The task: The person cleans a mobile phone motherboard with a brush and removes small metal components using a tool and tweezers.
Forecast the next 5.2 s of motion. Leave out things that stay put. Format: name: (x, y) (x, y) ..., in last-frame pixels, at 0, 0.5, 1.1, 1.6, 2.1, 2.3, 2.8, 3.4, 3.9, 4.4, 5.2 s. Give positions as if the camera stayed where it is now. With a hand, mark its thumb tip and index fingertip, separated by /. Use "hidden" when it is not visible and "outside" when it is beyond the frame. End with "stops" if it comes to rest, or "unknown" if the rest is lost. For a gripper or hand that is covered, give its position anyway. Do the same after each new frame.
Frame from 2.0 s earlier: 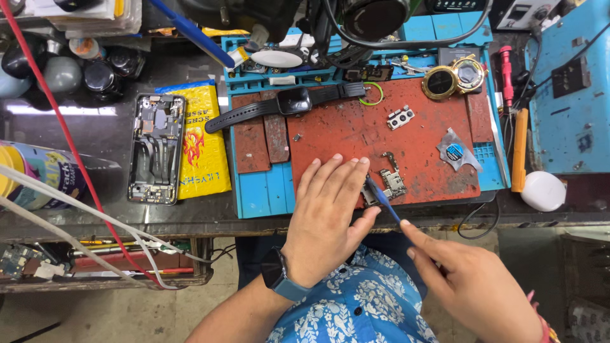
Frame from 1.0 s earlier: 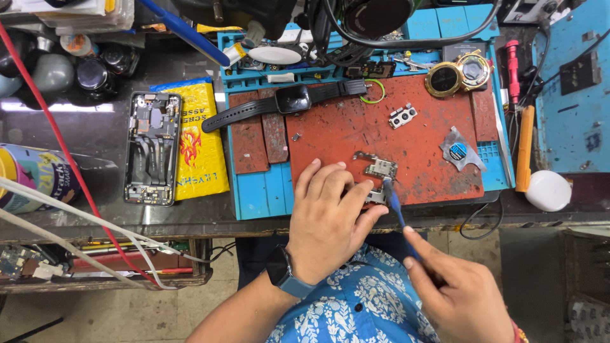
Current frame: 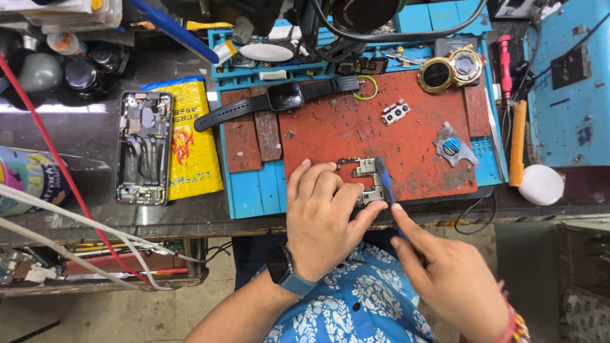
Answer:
blue toothbrush: (398, 223) (405, 235) (405, 231) (401, 224) (402, 228) (401, 228) (401, 231) (407, 233) (399, 225) stops
left hand: (381, 206)/(359, 191) (383, 206)/(361, 192) (384, 207)/(361, 191) (380, 203)/(358, 167) stops
right hand: (398, 250)/(395, 205) (402, 267)/(399, 220) (402, 266)/(401, 217) (398, 253)/(395, 204) (399, 259)/(395, 209) (399, 258)/(395, 208) (397, 261)/(391, 208) (404, 260)/(411, 209) (395, 253)/(393, 199) stops

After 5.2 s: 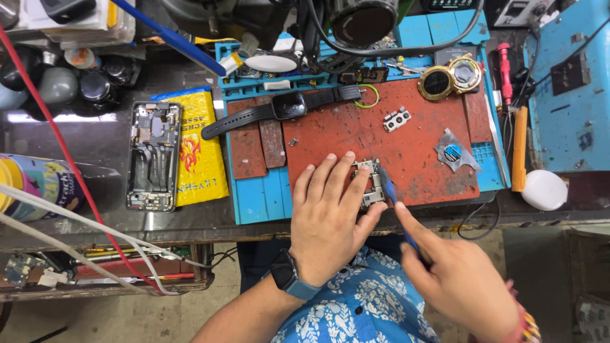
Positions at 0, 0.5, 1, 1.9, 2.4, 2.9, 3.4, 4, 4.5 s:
right hand: (401, 255)/(398, 202) (394, 247)/(393, 195) (403, 259)/(396, 204) (398, 257)/(396, 202) (418, 249)/(406, 205) (404, 253)/(399, 202) (399, 245)/(393, 194) (397, 247)/(393, 194) (394, 243)/(391, 193)

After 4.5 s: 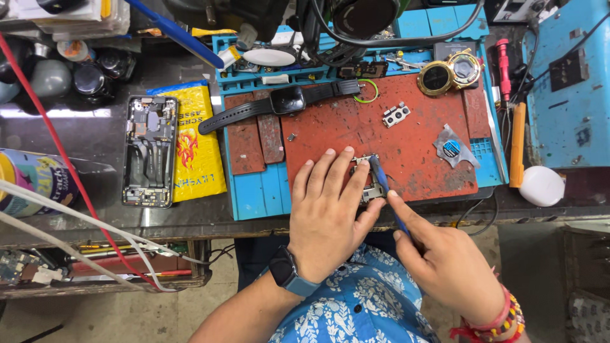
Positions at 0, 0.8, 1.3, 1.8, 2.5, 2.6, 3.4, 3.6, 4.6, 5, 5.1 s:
blue toothbrush: (399, 220) (400, 215) (398, 208) (404, 215) (402, 211) (405, 220) (409, 218) (404, 207) (402, 210) stops
phone motherboard: (372, 179) (370, 168) stops
left hand: (379, 203)/(363, 161) (372, 194)/(362, 148) stops
right hand: (394, 240)/(391, 190) (396, 233)/(392, 184) (393, 227)/(391, 177) (399, 235)/(396, 185) (395, 229)/(393, 179) (397, 240)/(397, 189) (402, 235)/(398, 184) (398, 222)/(396, 176) (395, 228)/(395, 180) (396, 228)/(395, 182) (397, 235)/(396, 186)

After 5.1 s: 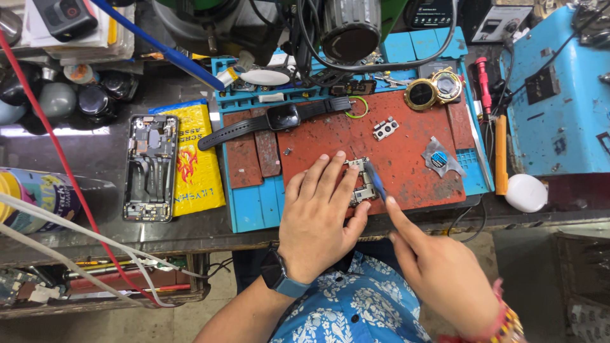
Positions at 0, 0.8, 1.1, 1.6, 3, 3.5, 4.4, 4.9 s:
blue toothbrush: (396, 224) (397, 223) (395, 222) (398, 227) (395, 222) (390, 213) (394, 231) (400, 232)
left hand: (364, 205)/(352, 166) (363, 204)/(350, 166) (364, 205)/(351, 167) (364, 205)/(350, 167) (362, 206)/(351, 166) (362, 207)/(351, 165) (363, 206)/(351, 165) (385, 228)/(351, 164)
right hand: (391, 245)/(388, 198) (389, 241)/(387, 193) (388, 241)/(385, 193) (392, 245)/(389, 195) (388, 235)/(384, 189) (386, 227)/(383, 185) (386, 248)/(382, 200) (395, 252)/(397, 205)

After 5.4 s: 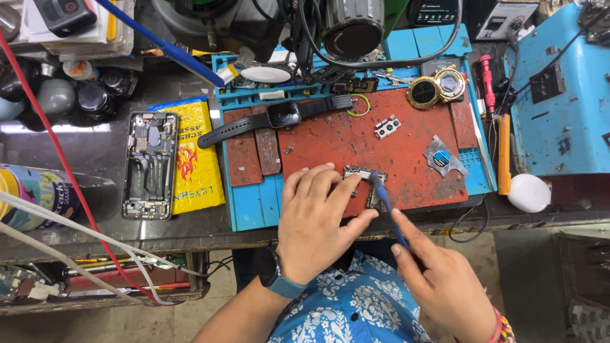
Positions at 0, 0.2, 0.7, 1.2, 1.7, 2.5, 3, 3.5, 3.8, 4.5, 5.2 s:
blue toothbrush: (400, 235) (399, 228) (400, 223) (402, 229) (404, 241) (402, 239) (409, 224) (414, 202) (419, 170) (478, 136) (460, 136)
right hand: (391, 252)/(393, 205) (393, 243)/(393, 198) (396, 242)/(394, 196) (396, 246)/(398, 200) (395, 255)/(397, 208) (396, 256)/(393, 210) (404, 241)/(406, 198) (412, 220)/(411, 189) (418, 183)/(415, 155) (477, 151)/(492, 133) (426, 172)/(441, 147)

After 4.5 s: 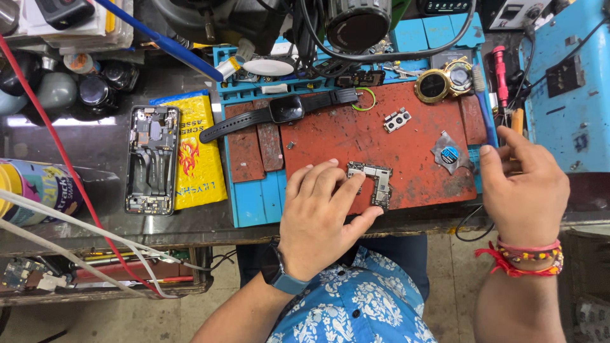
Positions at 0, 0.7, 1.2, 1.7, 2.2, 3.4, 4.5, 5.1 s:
blue toothbrush: (491, 131) (471, 133) stops
flat metal pry tool with blue center: (450, 154) (442, 154) (443, 179) (426, 186) (385, 215) (397, 185) (391, 185) (398, 186)
left hand: (377, 213)/(358, 177) (377, 214)/(358, 174) (376, 213)/(359, 171) (377, 214)/(359, 172) (377, 229)/(377, 208) (380, 220)/(357, 171) stops
right hand: (488, 148)/(505, 129) (434, 168)/(450, 142) (464, 166)/(458, 156) (432, 190)/(428, 164) (399, 221)/(392, 208) (404, 191)/(404, 178) (398, 192)/(400, 181) (407, 191)/(408, 179)

